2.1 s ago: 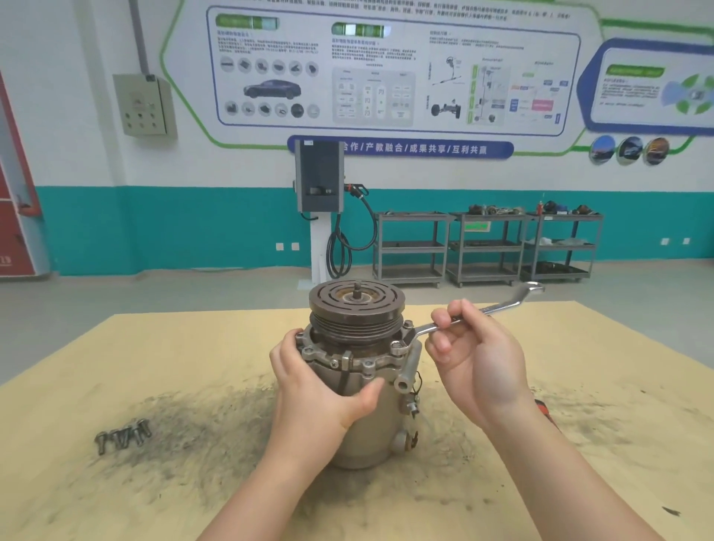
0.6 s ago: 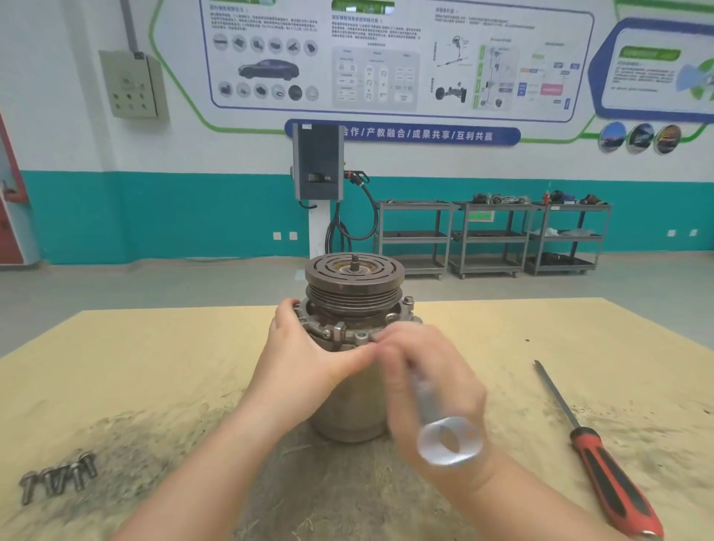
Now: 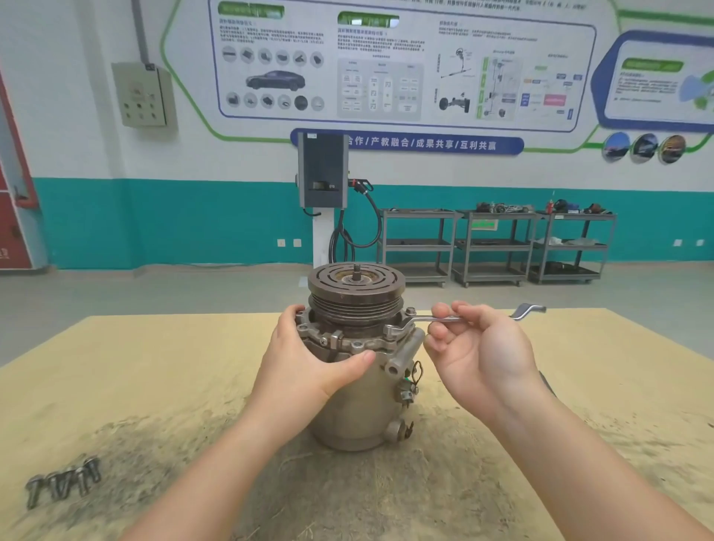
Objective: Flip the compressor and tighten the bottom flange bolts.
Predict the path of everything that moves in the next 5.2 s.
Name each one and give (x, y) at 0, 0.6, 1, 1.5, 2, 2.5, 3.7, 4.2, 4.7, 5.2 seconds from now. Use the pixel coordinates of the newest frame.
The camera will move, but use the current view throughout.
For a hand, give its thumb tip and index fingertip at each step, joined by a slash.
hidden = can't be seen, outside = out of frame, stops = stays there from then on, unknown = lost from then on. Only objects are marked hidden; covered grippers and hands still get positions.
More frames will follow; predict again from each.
silver offset ring wrench: (466, 319) (468, 342) (461, 311) (397, 373) (486, 320) (495, 307) (477, 308) (336, 396) (471, 314) (468, 303)
left hand: (375, 355)/(310, 297) (374, 361)/(309, 297) (378, 360)/(306, 294) (369, 357)/(306, 300) (379, 359)/(304, 294) (379, 361)/(311, 295) (380, 360)/(304, 295) (352, 366)/(301, 306) (374, 362)/(303, 297) (375, 360)/(303, 296)
right hand: (450, 315)/(456, 308) (413, 312)/(390, 313) (450, 303)/(451, 297) (380, 340)/(361, 339) (467, 304)/(462, 301) (465, 294)/(463, 283) (446, 305)/(471, 276) (330, 364)/(346, 366) (459, 303)/(455, 292) (460, 287)/(455, 294)

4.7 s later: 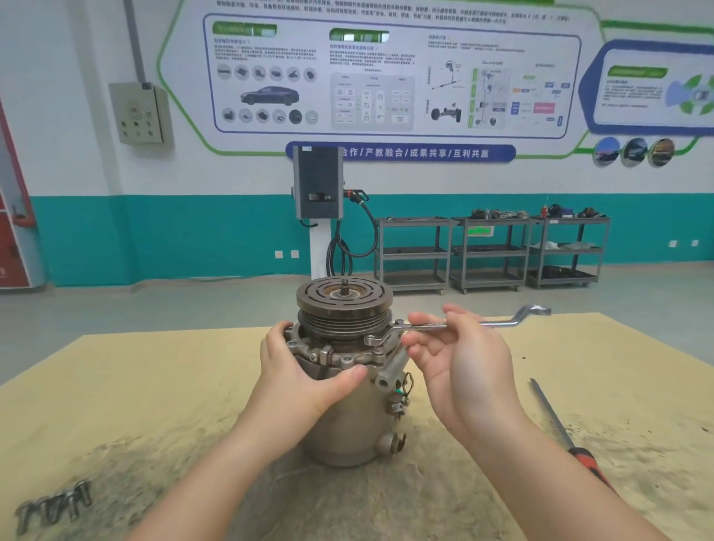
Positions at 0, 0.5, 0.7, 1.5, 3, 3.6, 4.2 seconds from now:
silver offset ring wrench: (457, 326) (454, 315) (460, 361) (466, 333) (478, 319) (452, 389) (459, 383)
right hand: (445, 315)/(441, 304) (446, 299)/(441, 306) (425, 326)/(397, 341) (451, 318)/(444, 317) (445, 306)/(429, 318) (405, 339)/(379, 355) (409, 340)/(386, 364)

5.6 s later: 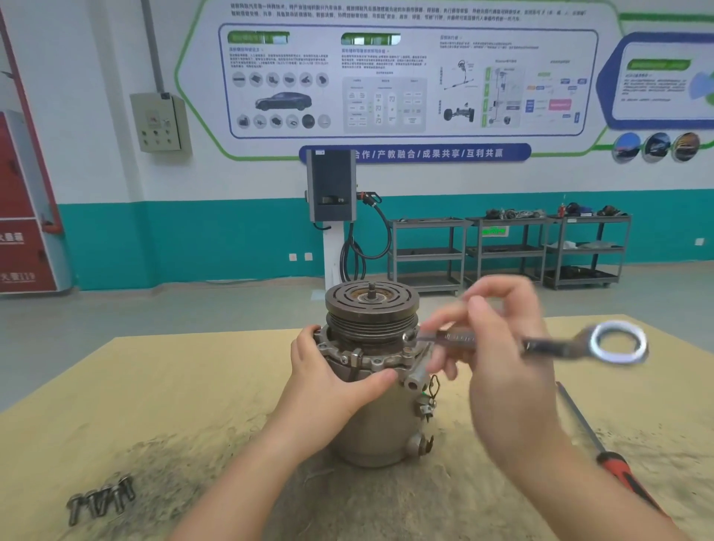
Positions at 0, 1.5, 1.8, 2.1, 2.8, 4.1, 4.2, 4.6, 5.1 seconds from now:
silver offset ring wrench: (508, 345) (379, 424) (503, 328) (494, 333) (348, 409) (323, 379) (447, 342) (487, 331) (510, 326)
left hand: (395, 377)/(324, 313) (384, 386)/(318, 321) (394, 375)/(319, 312) (397, 374)/(320, 313) (370, 386)/(322, 320) unknown
right hand: (463, 296)/(455, 304) (380, 392)/(375, 384) (501, 312)/(492, 318) (488, 318)/(485, 323) (346, 392)/(346, 383) (330, 359)/(322, 357) (409, 316)/(388, 331) (481, 329)/(485, 327) (504, 318)/(501, 317)

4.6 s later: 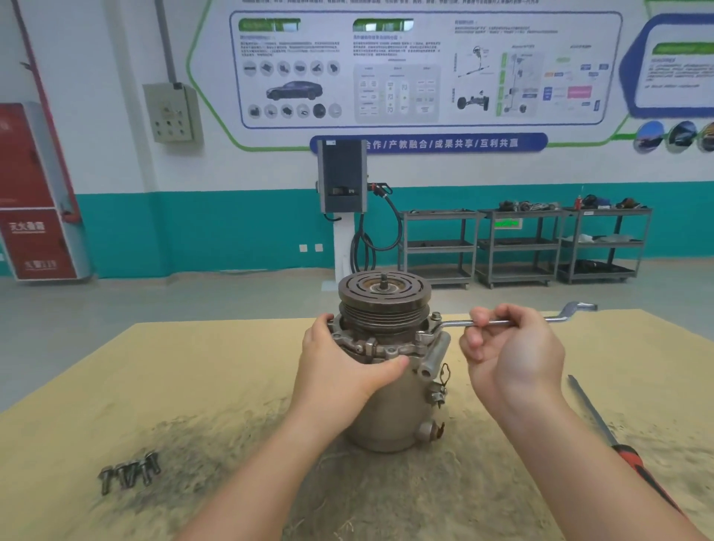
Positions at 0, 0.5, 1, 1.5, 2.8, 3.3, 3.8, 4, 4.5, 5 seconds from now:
silver offset ring wrench: (502, 322) (525, 318) (523, 315) (528, 319) (429, 323) (523, 288) (503, 291) (505, 294) (482, 312) (522, 354)
single steel flange bolt: hidden hidden hidden hidden (390, 348) hidden hidden hidden (420, 349) (420, 349)
left hand: (410, 360)/(336, 308) (149, 432)/(131, 421) (242, 437)/(260, 419) (311, 356)/(326, 357) (363, 327)/(368, 329) (403, 337)/(409, 335) (401, 342)/(399, 341) (394, 345)/(399, 346) (400, 359)/(358, 293) (398, 365)/(355, 307)
right hand: (496, 320)/(500, 318) (519, 310)/(516, 309) (518, 301)/(512, 304) (517, 282)/(506, 298) (381, 346)/(381, 342) (491, 260)/(477, 280) (484, 283)/(491, 267) (484, 291)/(496, 273) (461, 305)/(483, 283) (501, 324)/(507, 329)

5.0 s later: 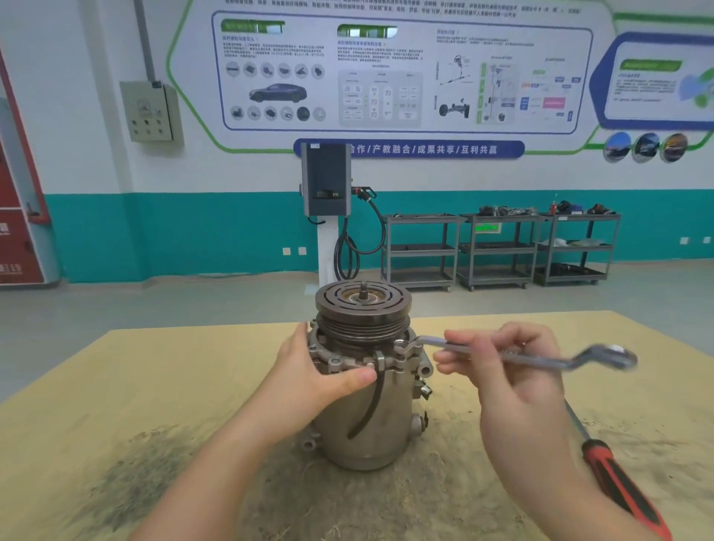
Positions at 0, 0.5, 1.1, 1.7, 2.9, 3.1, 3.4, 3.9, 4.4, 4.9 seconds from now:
silver offset ring wrench: (502, 356) (409, 351) (473, 321) (502, 307) (483, 322) (479, 324) (495, 356) (492, 325) (504, 346) (492, 321)
left hand: (384, 369)/(340, 312) (375, 385)/(344, 335) (382, 376)/(338, 305) (380, 380)/(348, 314) (378, 381)/(344, 311) stops
right hand: (482, 327)/(488, 332) (377, 332)/(363, 329) (474, 308)/(474, 304) (486, 285)/(462, 283) (481, 307)/(475, 304) (477, 311)/(475, 309) (468, 326)/(443, 333) (489, 305)/(473, 316) (478, 320)/(454, 329) (488, 304)/(480, 305)

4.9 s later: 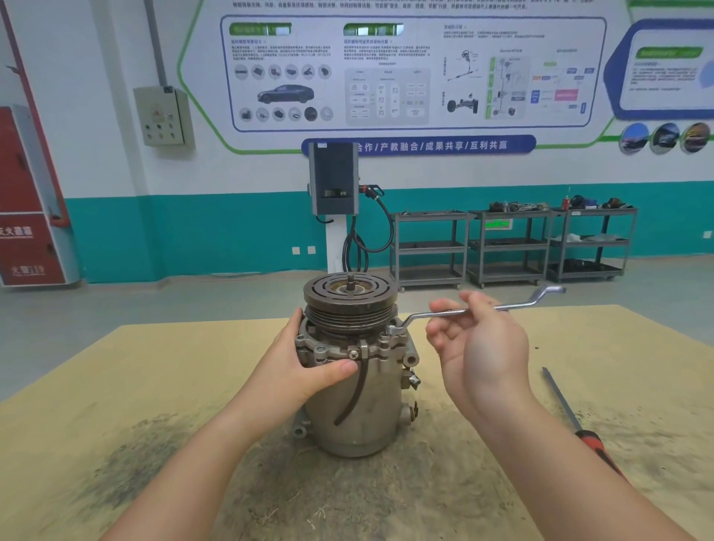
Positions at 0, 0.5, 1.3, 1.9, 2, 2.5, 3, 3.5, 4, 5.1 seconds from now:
silver offset ring wrench: (474, 310) (473, 338) (453, 308) (307, 416) (288, 394) (457, 312) (397, 400) (464, 314) (404, 395) (479, 313)
left hand: (361, 366)/(332, 300) (344, 368)/(318, 302) (365, 370)/(337, 303) (351, 378)/(340, 312) (345, 369)/(331, 306) (362, 373)/(339, 305) (363, 374)/(339, 307) (361, 372)/(340, 304) stops
right hand: (471, 294)/(462, 294) (450, 310)/(433, 312) (434, 299)/(445, 282) (312, 378)/(318, 376) (296, 359)/(307, 359) (456, 302)/(457, 299) (373, 361)/(369, 358) (463, 302)/(456, 300) (378, 353)/(371, 354) (464, 292)/(426, 308)

